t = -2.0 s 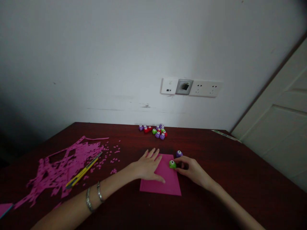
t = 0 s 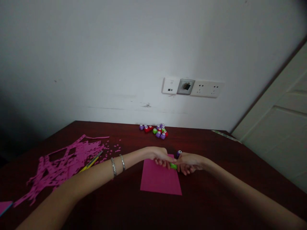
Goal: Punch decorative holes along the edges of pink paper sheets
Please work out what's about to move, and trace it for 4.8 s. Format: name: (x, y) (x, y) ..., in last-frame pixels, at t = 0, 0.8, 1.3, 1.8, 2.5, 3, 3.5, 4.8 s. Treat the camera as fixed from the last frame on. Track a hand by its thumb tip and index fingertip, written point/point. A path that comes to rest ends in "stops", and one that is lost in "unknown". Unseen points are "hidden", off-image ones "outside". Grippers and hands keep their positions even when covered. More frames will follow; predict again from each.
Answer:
green craft punch: (174, 166) (173, 166) (173, 166) (173, 166) (173, 165) (172, 164) (173, 164) (182, 166)
left hand: (179, 164)/(169, 170) (181, 163)/(168, 168) (181, 164)/(168, 168) (182, 165)/(169, 169) (172, 185)/(171, 160) (172, 190)/(167, 161) stops
right hand: (171, 164)/(179, 173) (171, 163)/(180, 170) (171, 164)/(181, 170) (170, 163)/(179, 171) (170, 161)/(180, 167) (174, 165)/(176, 163) (175, 167)/(174, 166) (187, 153)/(193, 159)

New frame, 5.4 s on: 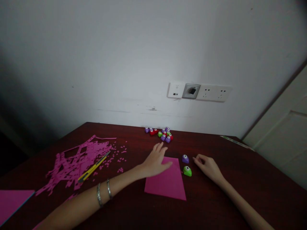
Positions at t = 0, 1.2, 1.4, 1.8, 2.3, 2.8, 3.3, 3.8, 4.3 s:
purple craft punch: (147, 130) (146, 131) (146, 130) (148, 132) (154, 135) (160, 137) (163, 142) (169, 148) (181, 170)
left hand: (172, 164)/(167, 149) (148, 132)/(145, 132) (147, 132)/(145, 132) (150, 135)/(147, 134) (156, 137)/(153, 136) (160, 142)/(158, 139) (161, 147)/(161, 143) (164, 150)/(163, 142) (158, 170)/(158, 158)
right hand: (193, 158)/(200, 165) (193, 159)/(200, 165) (193, 159)/(199, 165) (193, 160)/(199, 166) (196, 154)/(197, 160) (170, 145)/(170, 143) (162, 145)/(163, 147) (168, 149)/(171, 153) (181, 170)/(180, 174)

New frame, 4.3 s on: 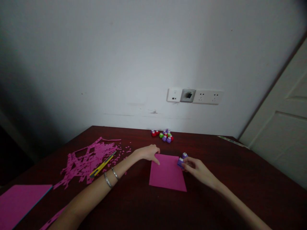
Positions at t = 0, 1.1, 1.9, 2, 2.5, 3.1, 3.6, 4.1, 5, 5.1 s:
purple craft punch: (181, 162) (183, 164) (184, 164) (183, 164) (182, 164) (181, 166) (180, 169) stops
left hand: (161, 166)/(161, 156) (159, 167)/(159, 155) (158, 155)/(158, 156) (159, 155)/(158, 156) (159, 155)/(159, 156) (158, 155)/(159, 156) (158, 156)/(159, 158) (158, 156)/(159, 158) (174, 190)/(169, 162) (173, 190)/(170, 162)
right hand: (181, 164)/(181, 167) (182, 167)/(183, 169) (184, 167)/(185, 170) (184, 168)/(184, 170) (183, 168)/(182, 168) (182, 170)/(182, 170) (182, 172)/(181, 173) (183, 173)/(182, 174) (183, 174)/(180, 172) (182, 174)/(179, 172)

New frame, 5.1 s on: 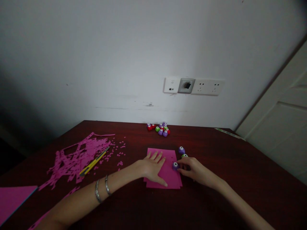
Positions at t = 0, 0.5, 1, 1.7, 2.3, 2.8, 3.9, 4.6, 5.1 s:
purple craft punch: (175, 165) (174, 166) (174, 166) (175, 167) (175, 168) (175, 169) (175, 167) (178, 168) (192, 151)
right hand: (178, 170)/(175, 167) (177, 170)/(174, 167) (175, 160)/(183, 172) (172, 161)/(183, 177) (172, 163)/(181, 176) (171, 162)/(181, 176) (175, 162)/(179, 166) (180, 172)/(178, 168) (192, 153)/(193, 150)

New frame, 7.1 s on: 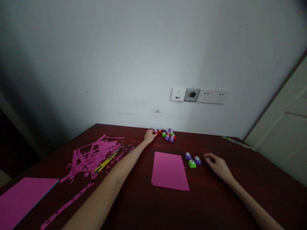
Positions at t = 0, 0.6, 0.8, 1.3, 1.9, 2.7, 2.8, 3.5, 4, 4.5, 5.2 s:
red craft punch: (156, 133) (156, 133) (154, 135) (161, 143) (174, 155) (181, 161) (185, 161) (189, 167) stops
left hand: (157, 134)/(155, 134) (156, 133)/(155, 134) (155, 134)/(154, 135) (161, 144)/(160, 143) (173, 157)/(172, 153) (172, 158)/(171, 155) (167, 153)/(164, 152) (160, 162)/(159, 155) (160, 159)/(159, 155) (159, 153)/(158, 153) (159, 153)/(159, 153)
right hand: (206, 158)/(204, 158) (205, 159)/(203, 158) (205, 159)/(203, 159) (206, 159)/(204, 159) (181, 163)/(179, 156) (181, 166)/(181, 165) (184, 165)/(185, 164) (190, 171)/(189, 169) stops

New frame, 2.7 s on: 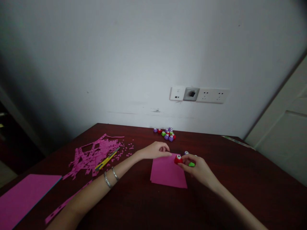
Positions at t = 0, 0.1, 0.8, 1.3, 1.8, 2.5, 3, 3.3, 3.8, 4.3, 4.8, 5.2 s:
red craft punch: (178, 159) (182, 159) (187, 166) (186, 168) (185, 168) (186, 166) (185, 166) (185, 167) (184, 169) (182, 171) stops
left hand: (170, 156)/(169, 154) (165, 152)/(163, 151) (159, 160)/(158, 154) (159, 158)/(158, 154) (158, 152)/(158, 151) (158, 152)/(158, 152) (158, 152)/(159, 152) (158, 152)/(159, 152) (158, 152)/(159, 152) (158, 152)/(159, 152) (161, 156)/(162, 153) (171, 189)/(170, 162)
right hand: (179, 164)/(179, 163) (182, 163)/(183, 162) (188, 169)/(188, 167) (186, 171)/(186, 169) (186, 171)/(187, 169) (186, 169)/(187, 168) (186, 169)/(187, 169) (185, 170)/(187, 170) (184, 172)/(185, 170) (184, 174)/(183, 170) (184, 176)/(182, 171) (184, 177)/(182, 172)

